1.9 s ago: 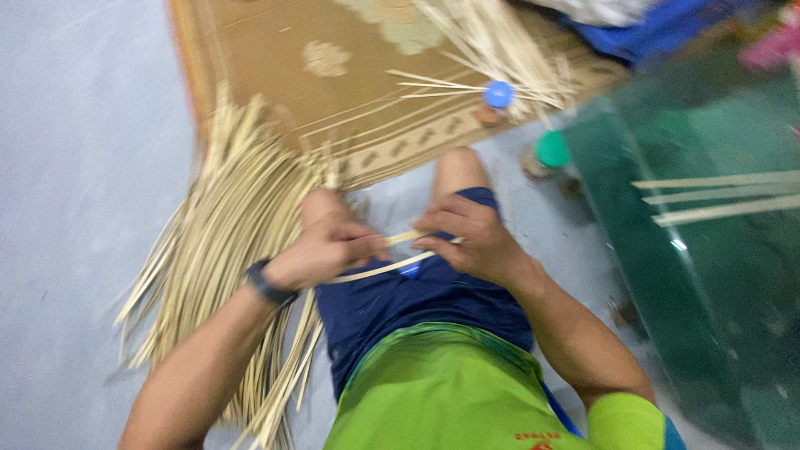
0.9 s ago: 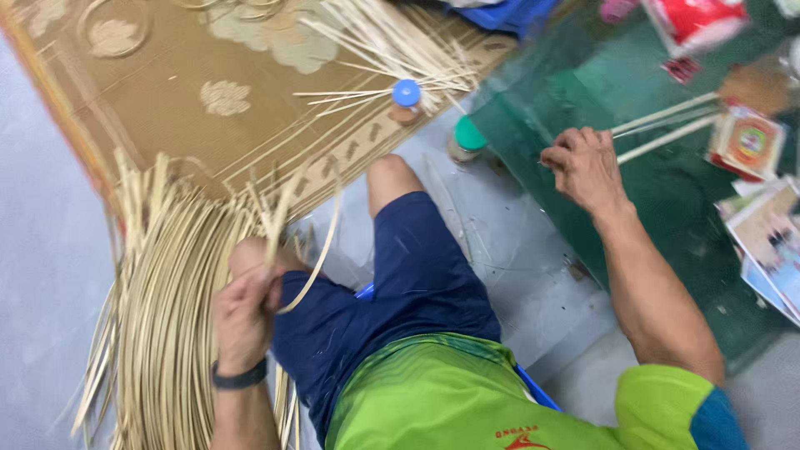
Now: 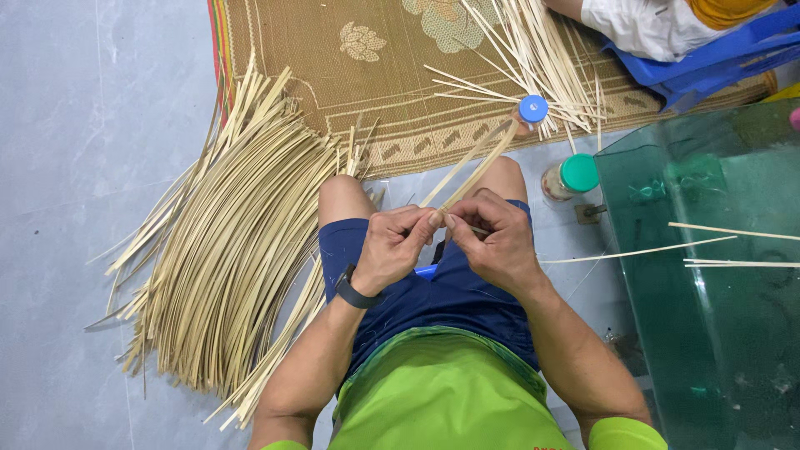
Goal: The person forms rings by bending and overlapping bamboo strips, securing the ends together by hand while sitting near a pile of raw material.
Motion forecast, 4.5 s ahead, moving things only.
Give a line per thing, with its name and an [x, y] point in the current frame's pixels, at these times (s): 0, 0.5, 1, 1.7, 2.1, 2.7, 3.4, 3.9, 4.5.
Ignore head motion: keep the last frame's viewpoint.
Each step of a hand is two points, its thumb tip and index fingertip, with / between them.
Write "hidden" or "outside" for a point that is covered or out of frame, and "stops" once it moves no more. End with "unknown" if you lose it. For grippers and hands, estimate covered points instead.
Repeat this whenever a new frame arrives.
flat bamboo ring strip: [469, 169] [491, 185] [424, 190] [494, 232] [393, 182] [508, 233] [454, 180] [389, 162] [472, 151]
thin pale binding strip: [606, 255] [609, 238] [523, 222] [551, 242] [491, 205] [531, 268] [405, 231] [369, 192] [417, 206]
left hand: [437, 216]/[443, 217] [434, 222]/[442, 232] [427, 223]/[430, 222] [453, 277]/[457, 287] [402, 228]/[409, 220] [453, 282]/[461, 288] [410, 235]/[421, 237] [407, 224]/[410, 220] [443, 249]/[451, 248]
right hand: [449, 220]/[451, 217] [452, 207]/[454, 205] [471, 199]/[477, 191] [417, 169]/[426, 185] [409, 225]/[408, 210] [417, 220]/[414, 233] [438, 205]/[436, 216] [415, 231]/[419, 199] [417, 176]/[411, 193]

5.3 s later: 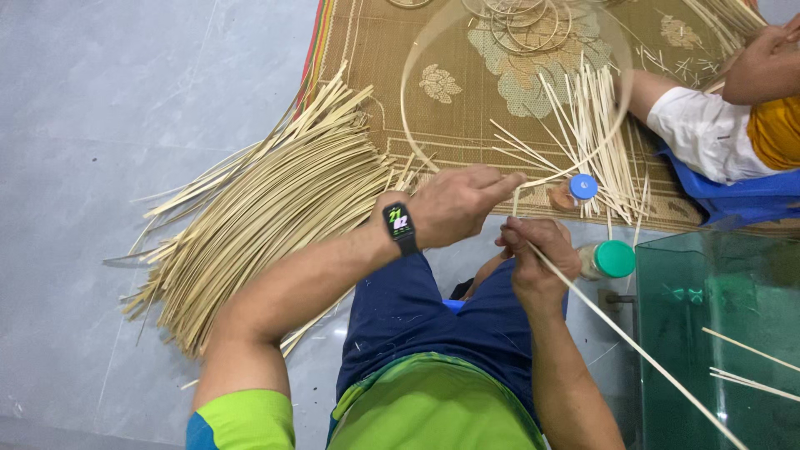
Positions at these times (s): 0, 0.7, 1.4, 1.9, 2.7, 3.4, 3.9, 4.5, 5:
flat bamboo ring strip: [515, 81] [631, 228] [412, 281] [439, 333] [514, 214] [491, 233] [417, 143] [505, 327] [508, 329]
thin pale binding strip: [612, 325] [562, 232] [491, 239] [469, 246] [556, 301] [465, 331] outside [483, 244] [476, 257]
left hand: [499, 205]/[523, 180] [482, 233]/[486, 220] [460, 240]/[464, 242] [455, 238]/[452, 253] [462, 212]/[465, 207] [460, 208]/[466, 192] [390, 192]/[385, 180] [463, 203]/[480, 254] [464, 200]/[450, 257]
right hand: [506, 233]/[511, 226] [487, 226]/[487, 220] [484, 232]/[490, 233] [473, 249]/[476, 247] [531, 247]/[507, 253] [462, 344]/[480, 357] [766, 293]/[780, 295] [468, 256]/[495, 244] [464, 257]/[486, 253]

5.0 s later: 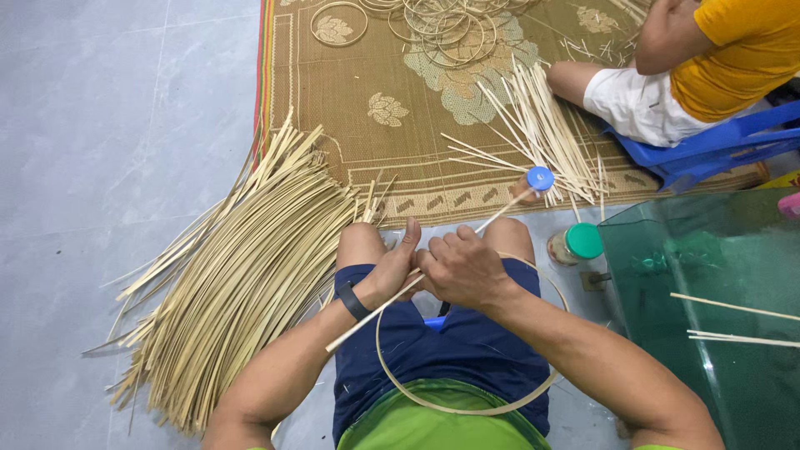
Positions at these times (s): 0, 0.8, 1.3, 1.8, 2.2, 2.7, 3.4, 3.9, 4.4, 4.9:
flat bamboo ring strip: [472, 333] [440, 261] [413, 239] hidden hidden hidden hidden hidden hidden hidden
thin pale binding strip: [428, 271] [509, 275] [514, 290] [500, 291] [495, 274] [544, 285] [650, 289] [673, 224] [450, 277] [442, 279]
flat bamboo ring strip: hidden hidden hidden hidden [342, 268] [325, 259] [493, 306] [444, 289] [399, 276] [409, 281]
left hand: [407, 221]/[408, 276] [370, 200]/[374, 231] [330, 210]/[337, 234] [323, 311]/[314, 311] [342, 314]/[317, 300] [315, 289]/[316, 289] [256, 342]/[257, 345] [178, 261]/[186, 260] [392, 237]/[402, 237] [424, 253]/[419, 263]
right hand: [417, 274]/[435, 265] [512, 200]/[491, 222] [483, 217]/[477, 209] [465, 228]/[473, 227] [505, 279]/[510, 276] [512, 260]/[509, 270] [724, 265]/[726, 264] [626, 204]/[663, 179] [450, 273]/[422, 260] [453, 267]/[435, 255]

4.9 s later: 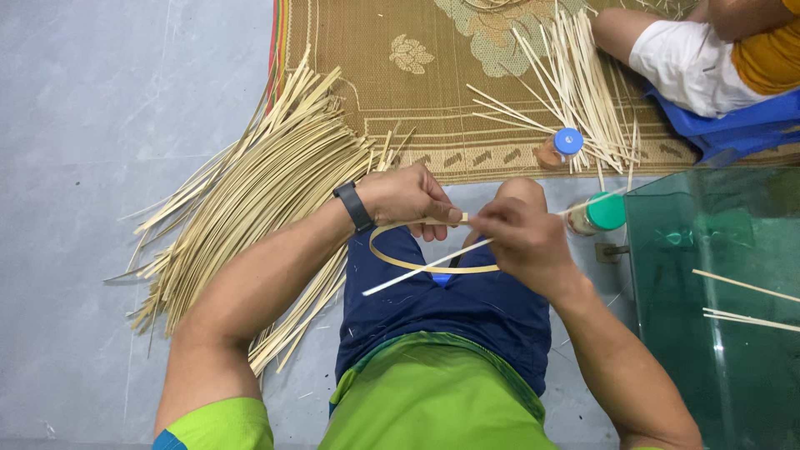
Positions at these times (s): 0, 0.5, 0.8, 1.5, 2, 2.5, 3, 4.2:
thin pale binding strip: [475, 246] [475, 252] [478, 252] [511, 225] [496, 209] [496, 218] [455, 191] [398, 162]
flat bamboo ring strip: [438, 245] [438, 249] [441, 250] [492, 193] [477, 130] [483, 158] [489, 191] [433, 138]
left hand: [457, 217]/[449, 227] [462, 239]/[455, 253] [461, 245]/[457, 258] [448, 209]/[455, 217] [431, 186]/[444, 188] [440, 199]/[446, 207] [455, 217]/[461, 218] [426, 194]/[434, 193]
right hand: [487, 233]/[470, 220] [486, 248]/[487, 232] [487, 252]/[485, 235] [526, 222]/[525, 208] [521, 229]/[523, 227] [503, 223]/[507, 218] [476, 190]/[485, 183] [445, 207]/[448, 187]

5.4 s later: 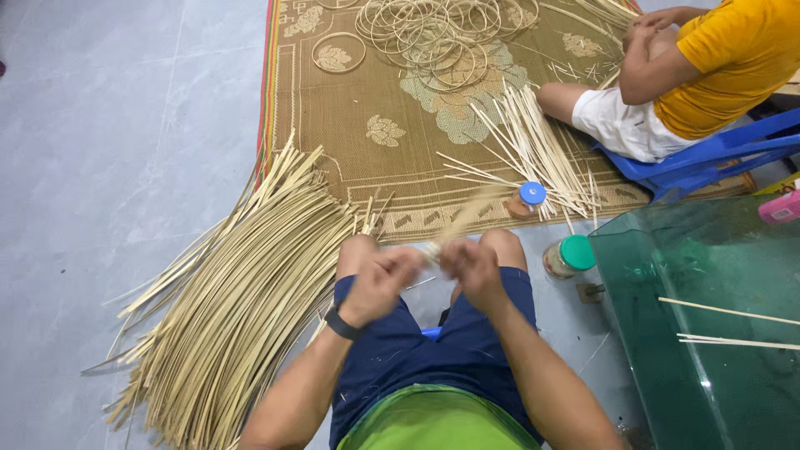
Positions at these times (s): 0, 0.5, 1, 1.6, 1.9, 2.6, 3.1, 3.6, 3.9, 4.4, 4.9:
thin pale binding strip: [431, 252] [376, 233] [382, 255] [406, 272] [416, 280] [438, 236] [427, 314] [465, 233] [465, 233] [476, 276] [428, 266]
flat bamboo ring strip: [469, 219] [404, 216] [419, 232] [374, 320] [379, 345] [427, 262] [446, 268] [500, 282] [524, 303] [449, 282] [460, 331]
left hand: [416, 260]/[425, 270] [412, 268]/[422, 264] [378, 267]/[373, 253] [386, 272]/[392, 270] [399, 271]/[400, 283] [366, 217]/[364, 215] [416, 253]/[419, 247] [448, 269]/[441, 269] [466, 266]/[459, 276] [386, 236]/[391, 238] [401, 243]/[426, 282]
right hand: [439, 260]/[436, 264] [429, 275]/[429, 253] [379, 258]/[367, 254] [394, 283]/[397, 276] [410, 271]/[416, 270] [536, 244]/[517, 250] [432, 303]/[441, 319] [476, 201]/[472, 219] [503, 151]/[495, 181] [449, 279]/[441, 291] [418, 286]/[434, 267]

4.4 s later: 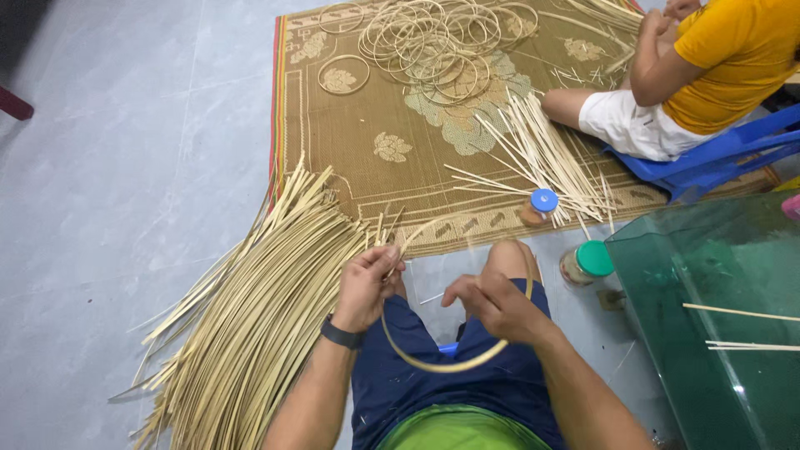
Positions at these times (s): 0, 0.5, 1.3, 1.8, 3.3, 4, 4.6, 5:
thin pale binding strip: [481, 288] [435, 280] [400, 314] [481, 263] [520, 255] [532, 224] [525, 233] [517, 281]
flat bamboo ring strip: [456, 295] [470, 345] [466, 348] [467, 332] [478, 313] [471, 278] [466, 296] [460, 266]
left hand: [392, 252]/[397, 254] [407, 258]/[435, 297] [404, 254]/[422, 308] [404, 274]/[406, 299] [414, 265]/[413, 295] [384, 252]/[394, 283] [394, 253]/[395, 283] [362, 241]/[385, 262]
right hand: [455, 292]/[448, 304] [426, 301]/[440, 280] [417, 295]/[429, 286] [470, 264]/[488, 268] [512, 244]/[526, 259] [542, 231]/[534, 250] [524, 234]/[523, 262] [559, 223]/[538, 246]

